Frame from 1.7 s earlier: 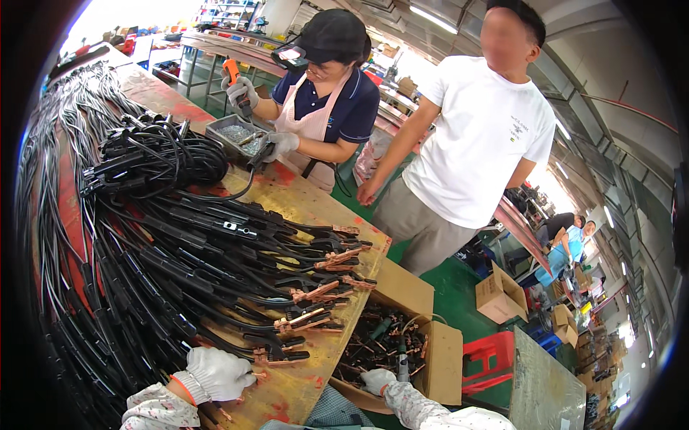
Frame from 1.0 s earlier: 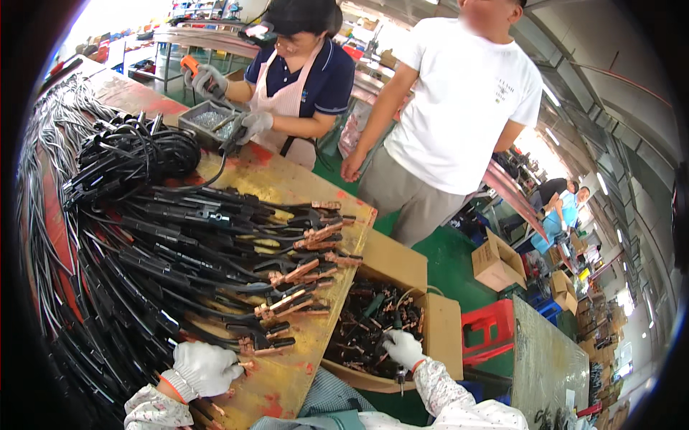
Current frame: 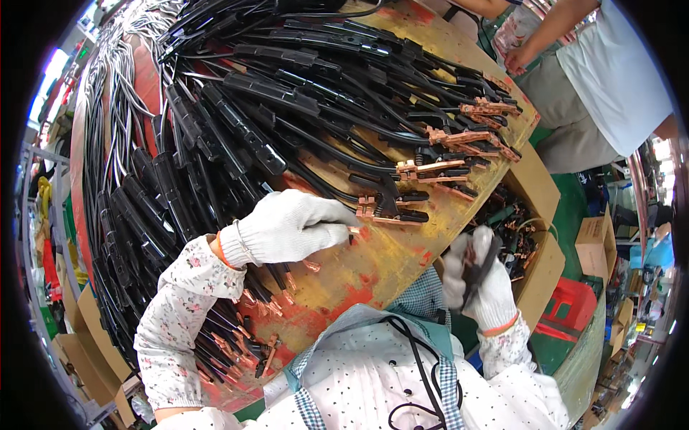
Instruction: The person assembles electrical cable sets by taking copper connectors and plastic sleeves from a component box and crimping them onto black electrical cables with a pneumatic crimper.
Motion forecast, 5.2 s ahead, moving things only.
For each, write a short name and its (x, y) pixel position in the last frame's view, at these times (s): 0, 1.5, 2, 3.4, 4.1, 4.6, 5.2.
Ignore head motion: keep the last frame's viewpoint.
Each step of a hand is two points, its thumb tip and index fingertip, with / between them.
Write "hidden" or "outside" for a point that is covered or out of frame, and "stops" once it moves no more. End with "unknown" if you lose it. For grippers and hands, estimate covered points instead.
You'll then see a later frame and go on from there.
silver and green pneumatic tool: (511, 273) (511, 273) (511, 273) (505, 278) (501, 210) (506, 227) (514, 261)
copper clamp with black lever: (477, 269) (350, 241) (341, 241) (368, 240) (351, 230) (349, 230) (345, 227)
left hand: (341, 234)/(347, 226) (331, 247)/(322, 254) (311, 252)/(312, 250) (344, 251)/(338, 231) (338, 243)/(325, 233) (343, 244)/(325, 236) (337, 240)/(327, 231)
right hand: (486, 233)/(458, 250) (344, 256)/(354, 241) (337, 255)/(344, 241) (507, 262)/(505, 260) (470, 197)/(460, 140) (450, 225)/(457, 162) (393, 275)/(422, 227)

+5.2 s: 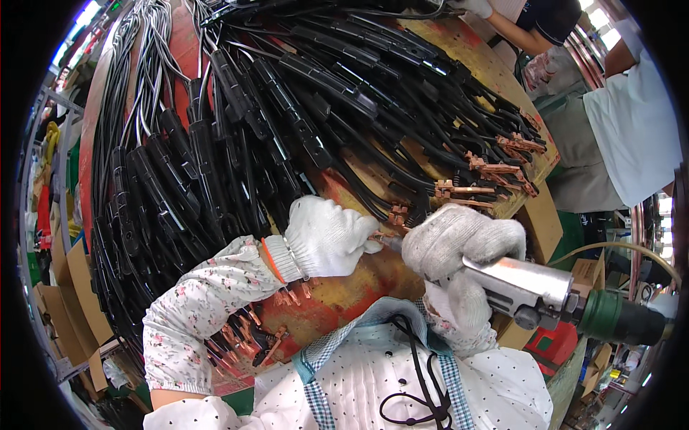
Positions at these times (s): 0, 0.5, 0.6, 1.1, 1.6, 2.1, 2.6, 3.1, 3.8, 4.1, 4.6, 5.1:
silver and green pneumatic tool: (527, 292) (526, 256) (514, 265) (505, 258) (502, 299) stops
copper clamp with black lever: (383, 236) (411, 245) (426, 225) (437, 227) (353, 253) (392, 241) (428, 228) (424, 236) stops
copper clamp with black lever: hidden hidden hidden hidden hidden hidden hidden hidden hidden hidden (505, 289) (437, 272)
black cable with plastic sleeve: (301, 183) (299, 182) (340, 168) (340, 178) (305, 190) (333, 169) (356, 189) (354, 181) stops
black cable with plastic sleeve: hidden hidden hidden hidden (284, 223) (276, 193) (273, 191) (293, 168) (296, 187) (282, 204) (299, 189) (316, 189)
left hand: (364, 246)/(355, 235) (373, 247)/(377, 233) (392, 232)/(396, 214) (404, 238)/(417, 212) (322, 306)/(313, 288) (340, 260)/(344, 246) (307, 258)/(309, 241) (335, 238)/(335, 230) (340, 275)/(328, 263) (348, 274)/(340, 260) (390, 243)/(393, 231) (385, 253)/(392, 244)
right hand: (443, 293)/(475, 255) (514, 254)/(515, 239) (513, 260)/(512, 256) (503, 255)/(512, 247) (339, 250)/(349, 221) (346, 243)/(357, 233) (382, 238)/(377, 227) (422, 289)/(422, 279) (494, 206)/(493, 207) (511, 223)/(509, 224) (519, 270)/(514, 267) (433, 279)/(442, 259)

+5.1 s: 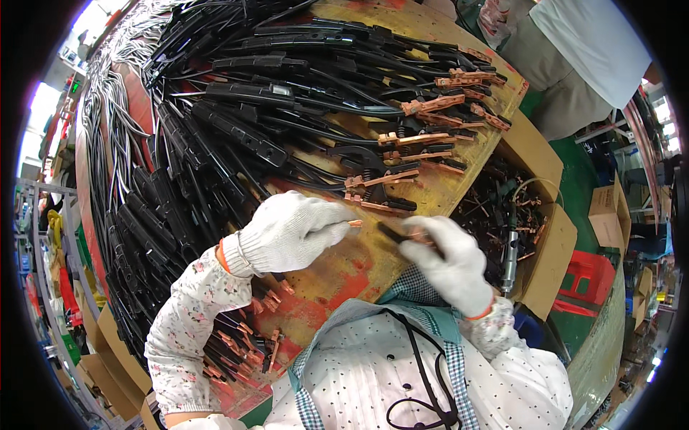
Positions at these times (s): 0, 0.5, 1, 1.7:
copper clamp with black lever: (409, 238) (363, 238) (360, 240) (350, 244)
left hand: (342, 231)/(352, 221) (341, 243)/(338, 243) (340, 245)/(339, 253) (334, 248)/(330, 259)
right hand: (407, 246)/(412, 222) (361, 250)/(362, 222) (362, 247)/(357, 223) (351, 255)/(349, 232)

